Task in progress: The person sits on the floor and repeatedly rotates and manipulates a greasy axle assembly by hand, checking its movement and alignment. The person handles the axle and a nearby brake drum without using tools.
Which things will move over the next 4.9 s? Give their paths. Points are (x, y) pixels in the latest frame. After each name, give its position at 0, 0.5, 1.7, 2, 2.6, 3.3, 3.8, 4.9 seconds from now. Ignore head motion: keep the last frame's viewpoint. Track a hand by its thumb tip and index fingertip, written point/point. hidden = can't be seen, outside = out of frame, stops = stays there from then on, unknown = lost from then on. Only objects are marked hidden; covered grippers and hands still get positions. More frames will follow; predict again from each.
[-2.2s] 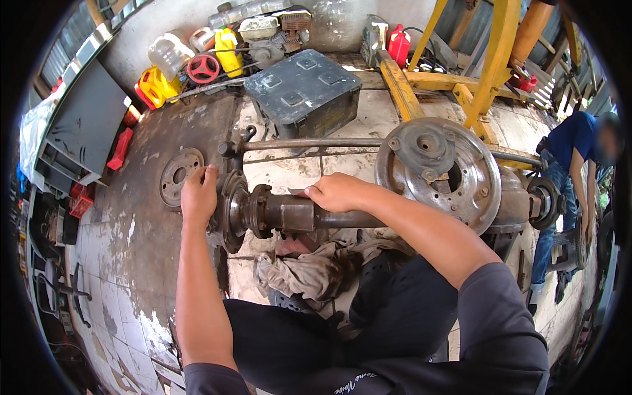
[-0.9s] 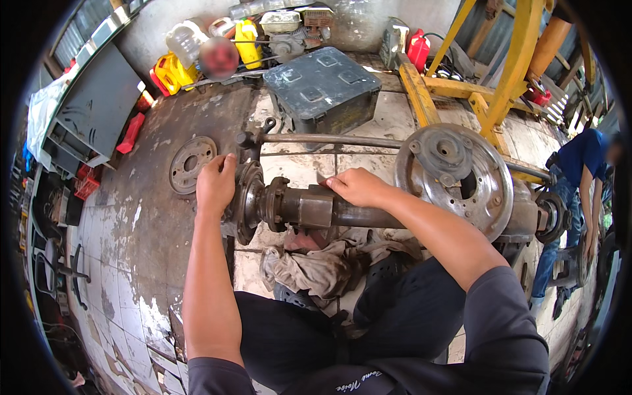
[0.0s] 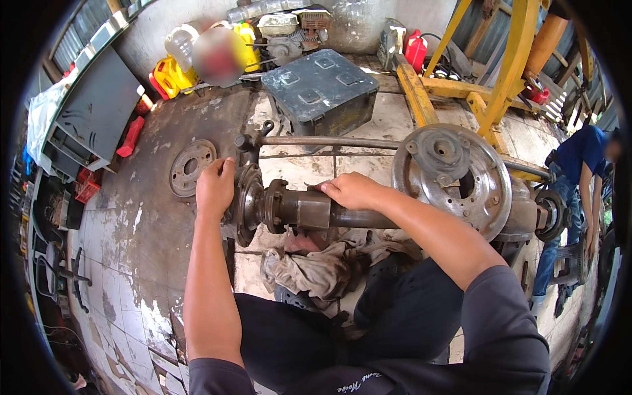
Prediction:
small piece of brown sandpaper: (315, 187) (317, 190) (312, 189) (308, 191) (299, 194) (305, 192) (311, 190) (313, 189)
right hand: (321, 189)/(330, 194) (325, 198)/(334, 199) (311, 193)/(316, 199) (311, 191)/(319, 201) (307, 194)/(315, 206) (313, 193)/(316, 196) stops

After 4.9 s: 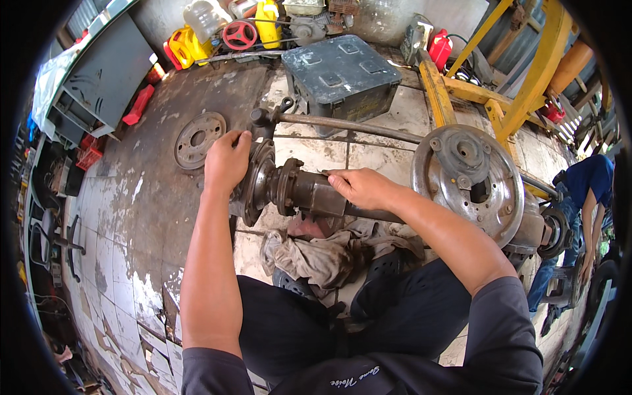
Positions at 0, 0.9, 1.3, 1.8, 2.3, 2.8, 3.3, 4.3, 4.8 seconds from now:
small piece of brown sandpaper: (328, 174) (330, 173) (330, 173) (315, 176) (314, 174) (320, 172) (304, 172) stops
right hand: (332, 178)/(333, 181) (334, 176)/(339, 185) (331, 176)/(335, 186) (326, 176)/(329, 187) (322, 176)/(321, 184) (317, 174)/(321, 184) (311, 172)/(318, 184) (313, 175)/(315, 183) (316, 173)/(316, 180)

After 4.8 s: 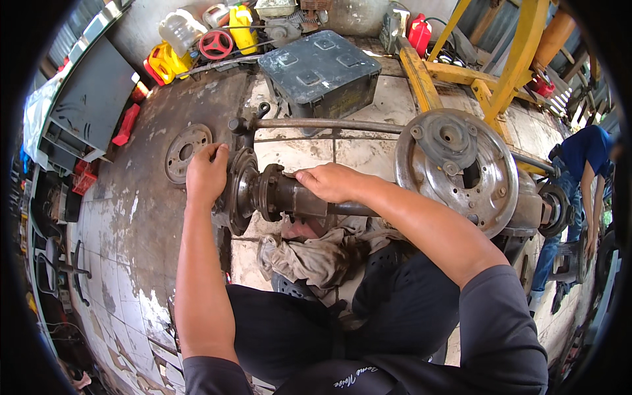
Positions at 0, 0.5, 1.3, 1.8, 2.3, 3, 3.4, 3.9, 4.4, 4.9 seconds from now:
small piece of brown sandpaper: (290, 174) (301, 172) (298, 175) (301, 175) (304, 174) (307, 175) (301, 177) (309, 174) (299, 179) (313, 174)
right hand: (298, 175)/(300, 182) (304, 172)/(310, 181) (303, 174)/(304, 180) (303, 179)/(312, 188) (306, 174)/(317, 186) (308, 178)/(318, 188) (305, 181)/(309, 188) (312, 178)/(320, 185) (306, 182)/(316, 191) (317, 178)/(326, 184)

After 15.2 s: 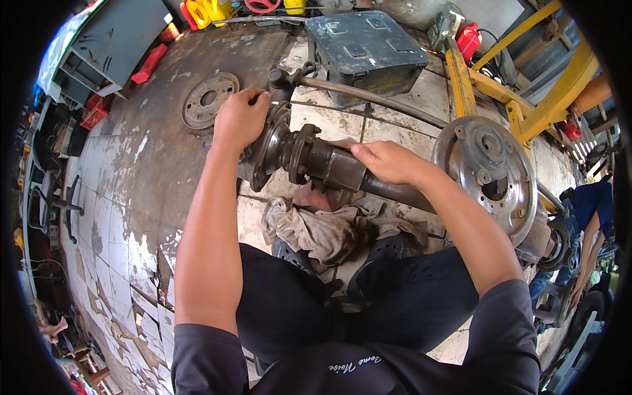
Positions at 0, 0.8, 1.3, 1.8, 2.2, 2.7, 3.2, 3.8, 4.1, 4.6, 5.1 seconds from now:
small piece of brown sandpaper: (345, 144) (359, 143) (341, 150) (349, 149) (348, 146) (359, 150) (351, 147) (349, 150) (345, 149) (349, 148) (356, 148)
left hand: (266, 94)/(261, 95) (267, 98)/(262, 100) (265, 99)/(260, 100) (262, 99)/(257, 100) (259, 97)/(256, 96) (269, 97)/(268, 95) (279, 102)/(271, 94) (277, 103)/(271, 98) stops
right hand: (354, 148)/(362, 161) (371, 143)/(366, 146) (358, 154)/(347, 159) (360, 158)/(352, 150) (351, 152)/(362, 167) (364, 152)/(375, 164) (361, 150)/(373, 167) (362, 153)/(370, 167) (358, 157)/(363, 165) (359, 151)/(370, 164) (360, 149)/(369, 161)

